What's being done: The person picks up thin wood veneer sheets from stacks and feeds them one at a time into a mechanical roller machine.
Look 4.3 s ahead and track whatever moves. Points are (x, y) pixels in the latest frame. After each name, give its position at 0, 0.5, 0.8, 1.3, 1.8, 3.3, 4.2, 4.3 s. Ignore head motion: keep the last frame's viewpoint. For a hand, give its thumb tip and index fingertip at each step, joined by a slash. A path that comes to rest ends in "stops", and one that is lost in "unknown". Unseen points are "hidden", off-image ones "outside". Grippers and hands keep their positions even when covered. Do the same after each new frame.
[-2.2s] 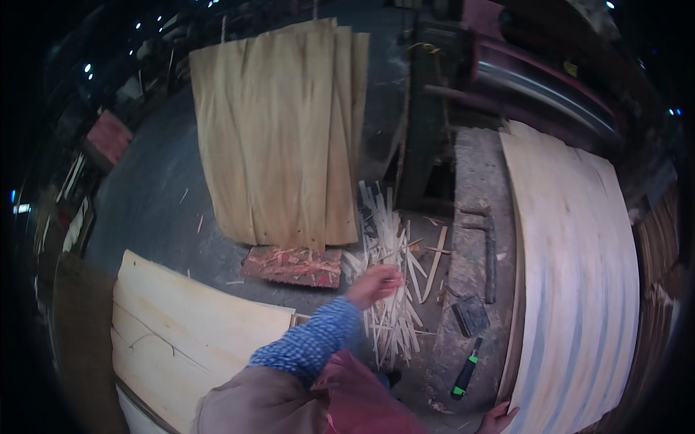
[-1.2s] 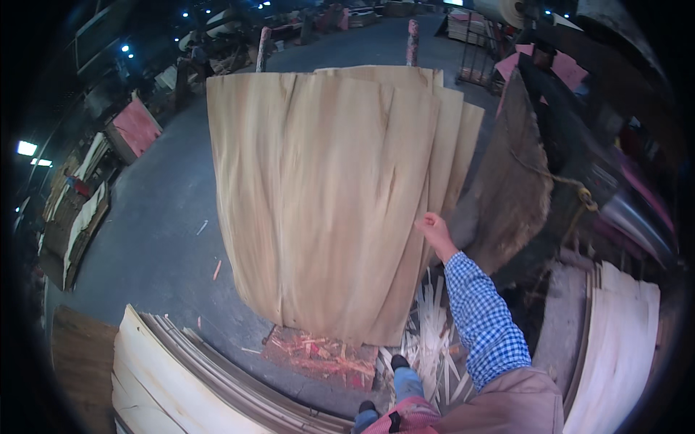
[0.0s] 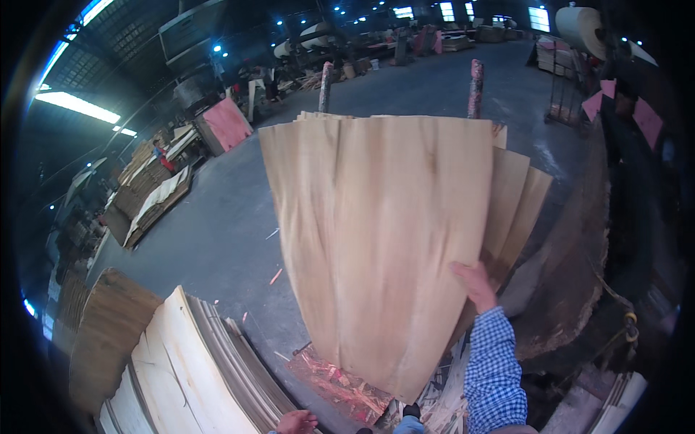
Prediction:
plain tan veneer sheet: (378, 244) (351, 242) (312, 213) hidden hidden outside stops
bunch of pale veneer sheets: hidden hidden hidden hidden hidden (372, 225) (392, 232) (382, 223)
left hand: (308, 413)/(312, 416) (356, 403)/(373, 418) (372, 424)/(382, 413) outside unknown
right hand: (451, 267)/(449, 263) (356, 375)/(364, 363) (308, 422)/(323, 402) unknown

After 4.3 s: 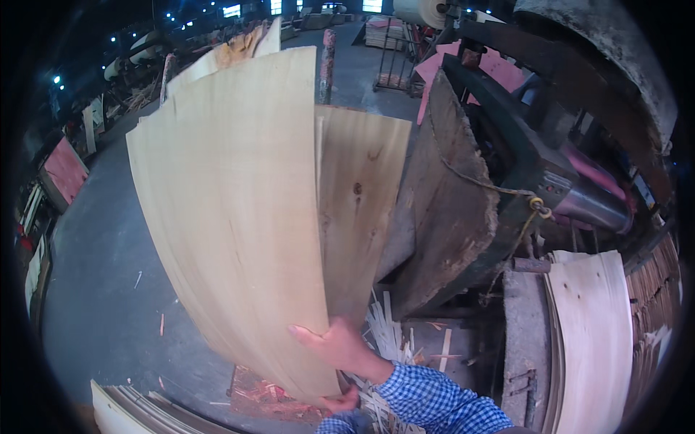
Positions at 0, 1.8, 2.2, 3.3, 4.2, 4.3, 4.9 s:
bunch of pale veneer sheets: (244, 217) (590, 340) stops
bunch of knotty veneer sheets: (358, 206) (358, 206) (358, 206) (238, 263) (216, 268) (135, 327) (275, 272)
left hand: (318, 392)/(338, 386) (373, 425)/(377, 425) (270, 424)/(276, 424) (298, 394)/(323, 388) (331, 380)/(337, 375) (328, 383)/(334, 377) (333, 401)/(337, 391)
right hand: (295, 327)/(298, 322) outside (399, 269)/(405, 260) (307, 342)/(310, 322) (311, 399)/(301, 375) (274, 423)/(260, 390) (340, 406)/(334, 386)

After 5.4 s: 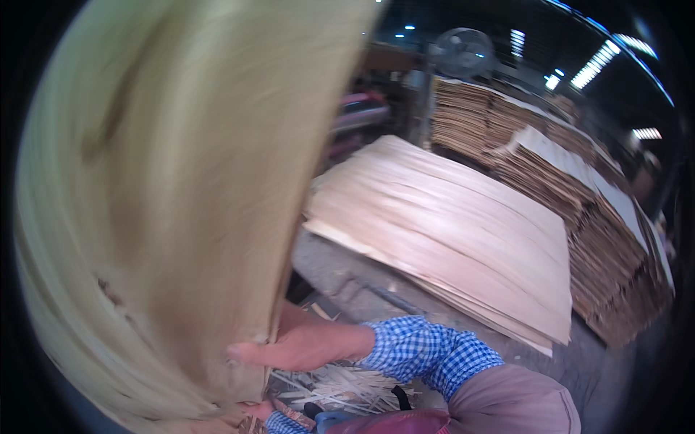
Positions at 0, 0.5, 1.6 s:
bunch of knotty veneer sheets: (174, 206) (450, 198) (425, 261)
left hand: (257, 389)/(236, 395) (391, 314)/(358, 296) (423, 285)/(421, 289)
right hand: (237, 349)/(220, 324) (567, 291)/(567, 277) (554, 341)/(544, 341)

